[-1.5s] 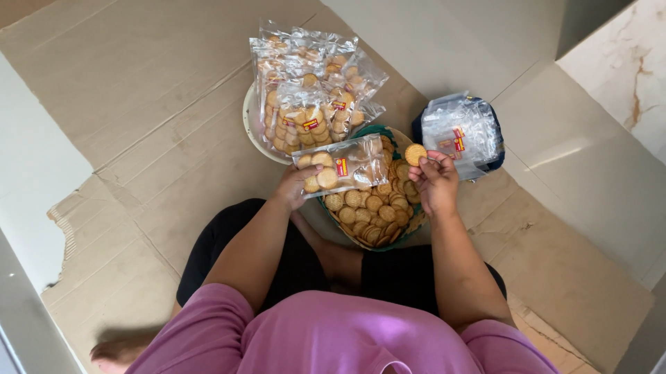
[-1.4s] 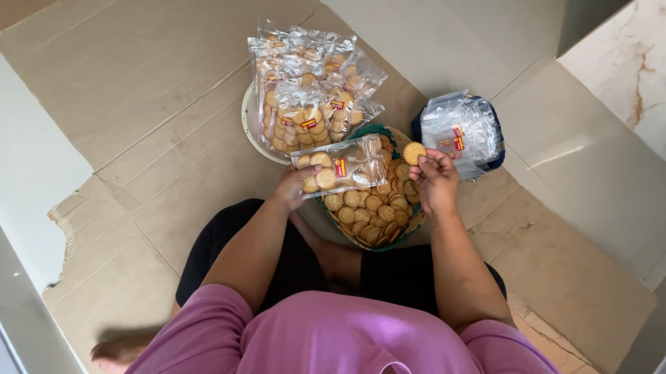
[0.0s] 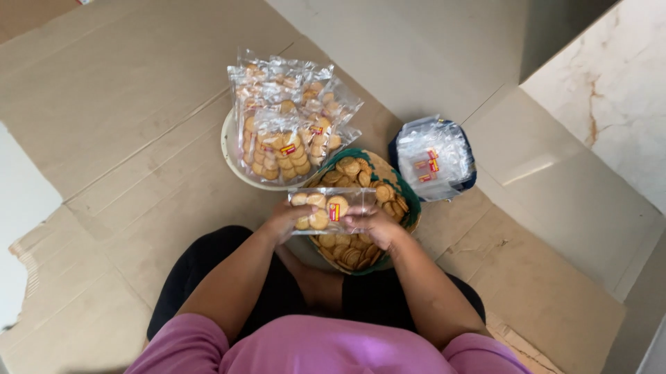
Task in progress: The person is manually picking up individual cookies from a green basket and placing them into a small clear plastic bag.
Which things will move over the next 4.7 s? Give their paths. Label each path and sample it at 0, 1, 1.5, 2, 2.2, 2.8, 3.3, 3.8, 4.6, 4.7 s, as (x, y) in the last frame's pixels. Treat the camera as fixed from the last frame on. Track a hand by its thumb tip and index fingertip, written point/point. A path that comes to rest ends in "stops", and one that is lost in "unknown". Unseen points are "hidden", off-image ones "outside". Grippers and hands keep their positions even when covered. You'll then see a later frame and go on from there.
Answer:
clear plastic bag of cookies with red label: (332, 211) (340, 213) (335, 237) (334, 214) (333, 212) (328, 204) (327, 204) (323, 197) (318, 201) (320, 202)
left hand: (317, 211)/(312, 200) (317, 205)/(321, 205) (334, 242)/(335, 238) (327, 219)/(326, 218) (325, 216)/(325, 214) (322, 210)/(321, 209) (324, 210)/(325, 207) (316, 204)/(317, 201) stops
right hand: (344, 220)/(346, 214) (348, 212)/(350, 209) (343, 236)/(349, 232) (413, 234)/(405, 199) (417, 234)/(407, 198) (428, 285)/(415, 251) (437, 228)/(415, 187) (442, 226)/(419, 186) (349, 256)/(353, 250) (346, 252)/(353, 248)

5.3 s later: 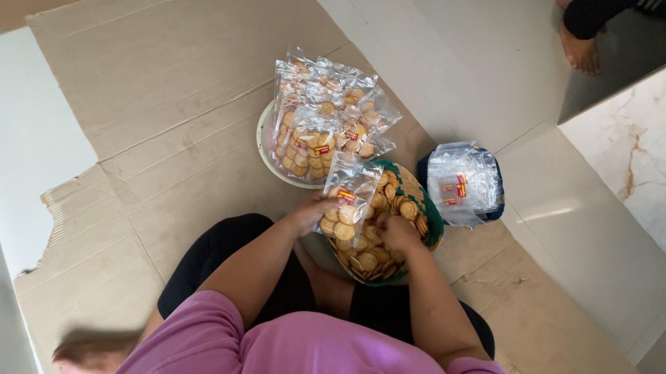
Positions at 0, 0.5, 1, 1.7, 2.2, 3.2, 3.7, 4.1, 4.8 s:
clear plastic bag of cookies with red label: (347, 198) (349, 201) (353, 211) (352, 220) (353, 223) (351, 231) (355, 229) (343, 204) (344, 204)
round golden cookie: hidden (417, 177) (421, 175) (378, 204) (367, 227) hidden hidden hidden hidden
left hand: (342, 207)/(342, 198) (343, 207)/(343, 198) (348, 219)/(349, 209) (349, 227)/(352, 216) (350, 234)/(352, 224) (350, 242)/(356, 224) (352, 238)/(358, 224) (341, 216)/(343, 201) (344, 214)/(345, 198)
right hand: (379, 231)/(378, 228) (427, 185)/(427, 185) (426, 183)/(431, 176) (383, 203)/(382, 195) (371, 221)/(370, 221) (367, 229)/(358, 219) (368, 233)/(368, 225) (392, 197)/(396, 198) (385, 226)/(387, 222)

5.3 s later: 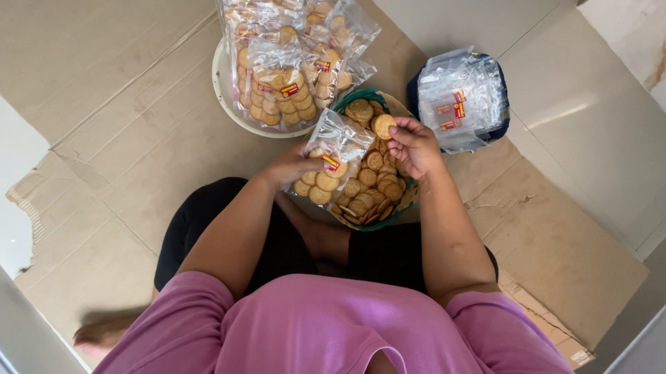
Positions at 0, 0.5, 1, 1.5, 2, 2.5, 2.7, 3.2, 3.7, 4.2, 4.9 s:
clear plastic bag of cookies with red label: (329, 161) (335, 169) (335, 172) (339, 174) (341, 178) (319, 146) (322, 148) (318, 147) (319, 149) (324, 148) (330, 155)
round golden cookie: (385, 127) (373, 130) (369, 139) (352, 163) (348, 165) (309, 132) (313, 132) (308, 131) (309, 133) (315, 131) (324, 138)
left hand: (331, 171)/(334, 152) (337, 182)/(345, 163) (336, 184)/(347, 164) (344, 187)/(346, 168) (344, 188)/(348, 173) (320, 147)/(320, 138) (321, 151)/(321, 138) (318, 150)/(318, 137) (318, 150)/(317, 135) (323, 150)/(323, 137) (330, 156)/(331, 143)
right hand: (392, 128)/(392, 121) (376, 132)/(389, 119) (371, 139)/(382, 128) (356, 171)/(357, 155) (357, 169)/(359, 157) (358, 177)/(360, 169) (350, 214)/(351, 207) (344, 215)/(347, 210) (350, 219)/(351, 212) (362, 222)/(356, 218) (366, 225)/(362, 217)

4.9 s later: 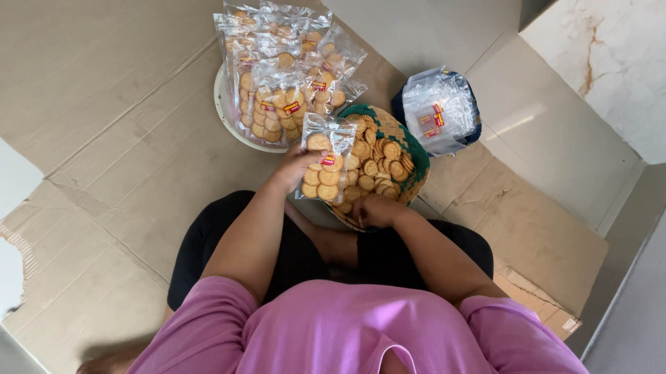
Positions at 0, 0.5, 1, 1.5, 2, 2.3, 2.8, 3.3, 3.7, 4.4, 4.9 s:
clear plastic bag of cookies with red label: (325, 159) (326, 160) (336, 172) (332, 172) (335, 177) (337, 178) (333, 177) (331, 177) stops
round golden cookie: (318, 143) (319, 144) (334, 161) (332, 161) (334, 166) (337, 167) (334, 161) (335, 159) (333, 164) stops
golden cookie piece: hidden (396, 147) (380, 133) (368, 149) (365, 149) (361, 166) hidden hidden hidden hidden hidden
left hand: (326, 159)/(324, 148) (326, 161)/(326, 149) (338, 177)/(339, 164) (336, 179)/(337, 167) (336, 184)/(336, 173) (337, 185)/(339, 174) (338, 178)/(340, 168) (338, 178)/(341, 165) (342, 176)/(341, 170) (341, 169)/(339, 165) (335, 157)/(335, 158)
right hand: (360, 225)/(356, 218) (403, 150)/(405, 138) (384, 138)/(391, 126) (370, 155)/(371, 142) (367, 155)/(369, 144) (367, 160)/(366, 154) (356, 167)/(354, 159) (356, 167)/(356, 160) (354, 176)/(355, 168) (349, 170)/(348, 163) (351, 166)/(350, 154)

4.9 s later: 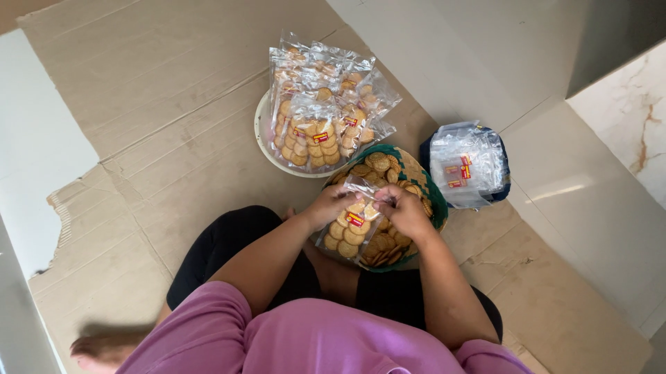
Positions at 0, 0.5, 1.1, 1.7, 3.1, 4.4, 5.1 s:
clear plastic bag of cookies with red label: (352, 219) (354, 216) (356, 216) (362, 225) (361, 230) (364, 224) (362, 222)
left hand: (361, 198)/(362, 199) (352, 182)/(355, 185) (348, 181)/(350, 184) (362, 197)/(361, 194) (359, 202)/(352, 201) (352, 194)/(352, 194) (349, 187)/(349, 187)
right hand: (375, 209)/(376, 197) (382, 198)/(380, 201) (383, 197)/(385, 200) (382, 197)/(382, 202) (367, 200)/(375, 202) (383, 196)/(385, 199) (385, 198)/(387, 198)

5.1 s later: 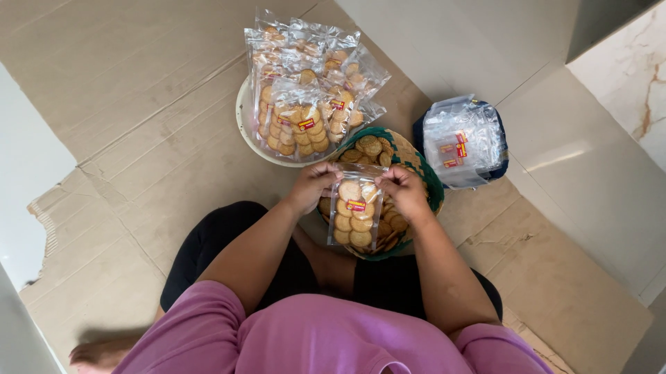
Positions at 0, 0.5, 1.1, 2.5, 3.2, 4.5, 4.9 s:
clear plastic bag of cookies with red label: (356, 208) (351, 205) (362, 183) (292, 119) (289, 127) stops
round golden cookie: (350, 190) (347, 188) (357, 167) (287, 114) (286, 121) stops
empty clear plastic bag with red label: hidden hidden hidden (474, 136) (458, 134) (351, 195) (339, 220)
left hand: (341, 172)/(341, 173) (342, 169)/(340, 170) (353, 202)/(357, 185) (274, 143)/(257, 110) (270, 203)/(261, 202) (322, 179)/(354, 182) (334, 186)/(363, 180)
right hand: (379, 182)/(380, 182) (368, 181)/(374, 184) (393, 165)/(392, 172) (474, 162)/(483, 155) (436, 166)/(443, 152) (356, 241)/(348, 229) (359, 259)/(355, 240)

